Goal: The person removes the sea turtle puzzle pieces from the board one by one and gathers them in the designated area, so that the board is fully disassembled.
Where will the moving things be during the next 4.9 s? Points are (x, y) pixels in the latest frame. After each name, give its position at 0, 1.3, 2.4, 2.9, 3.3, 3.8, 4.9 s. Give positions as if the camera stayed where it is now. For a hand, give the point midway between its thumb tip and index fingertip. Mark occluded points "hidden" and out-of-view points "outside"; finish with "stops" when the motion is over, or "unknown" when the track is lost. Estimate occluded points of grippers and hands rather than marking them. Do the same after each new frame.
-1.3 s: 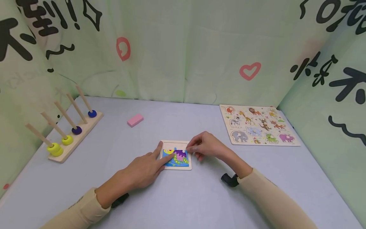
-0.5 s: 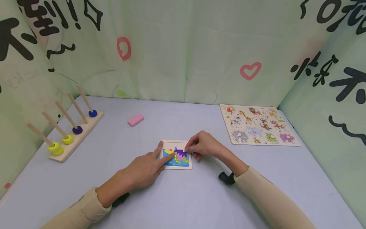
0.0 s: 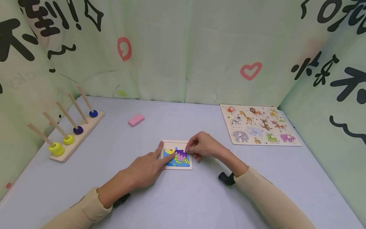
purple shell and blue edge puzzle piece: (184, 154) (184, 152) (225, 163) stops
right hand: (191, 151) (195, 149) (234, 159) (235, 160) (235, 160) (235, 160) (197, 152)

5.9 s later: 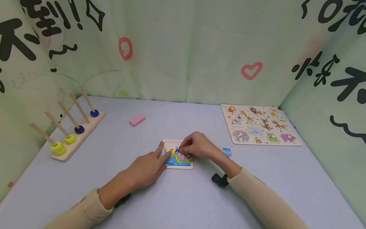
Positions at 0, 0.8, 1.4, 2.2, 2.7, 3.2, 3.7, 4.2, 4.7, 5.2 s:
purple, yellow and green center puzzle piece: (178, 154) (177, 154) (177, 153) (178, 152) (187, 150) (206, 155) (216, 162) (217, 162) stops
right hand: (185, 151) (185, 151) (185, 151) (186, 149) (196, 146) (215, 150) (223, 157) stops

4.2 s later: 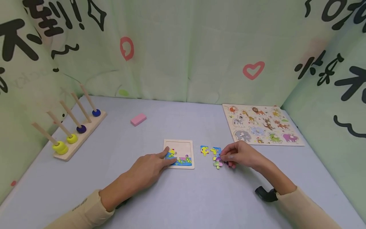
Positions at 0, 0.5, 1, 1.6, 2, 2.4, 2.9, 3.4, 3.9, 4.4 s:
right hand: (224, 157) (225, 158) (223, 156) (199, 153) (185, 152) (180, 152) stops

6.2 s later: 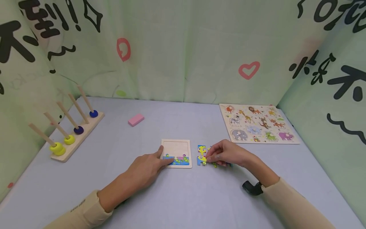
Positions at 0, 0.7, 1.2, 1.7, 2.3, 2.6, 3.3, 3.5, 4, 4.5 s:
blue, pink and green corner puzzle piece: (185, 161) (185, 161) (185, 161) (185, 161) (185, 161) (185, 161) (185, 161) (185, 161) (185, 160) (194, 163)
right hand: (212, 160) (212, 159) (209, 157) (195, 155) (189, 155) (189, 156) (189, 155) (189, 155) (190, 154) (200, 156)

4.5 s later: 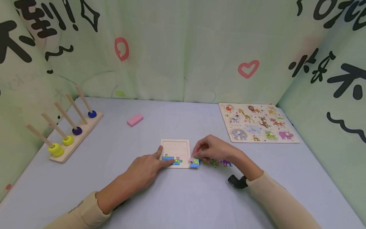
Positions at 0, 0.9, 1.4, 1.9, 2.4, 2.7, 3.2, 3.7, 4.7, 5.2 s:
blue, pink and green corner puzzle piece: (194, 163) (230, 174) stops
right hand: (199, 156) (233, 167) (234, 167) (233, 168) (224, 164) (211, 163) (190, 158) (183, 157) stops

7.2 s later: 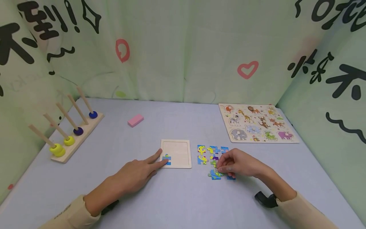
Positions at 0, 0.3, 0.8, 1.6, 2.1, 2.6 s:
right hand: (223, 170) (222, 170) (212, 166) (180, 158) (175, 158) (175, 159)

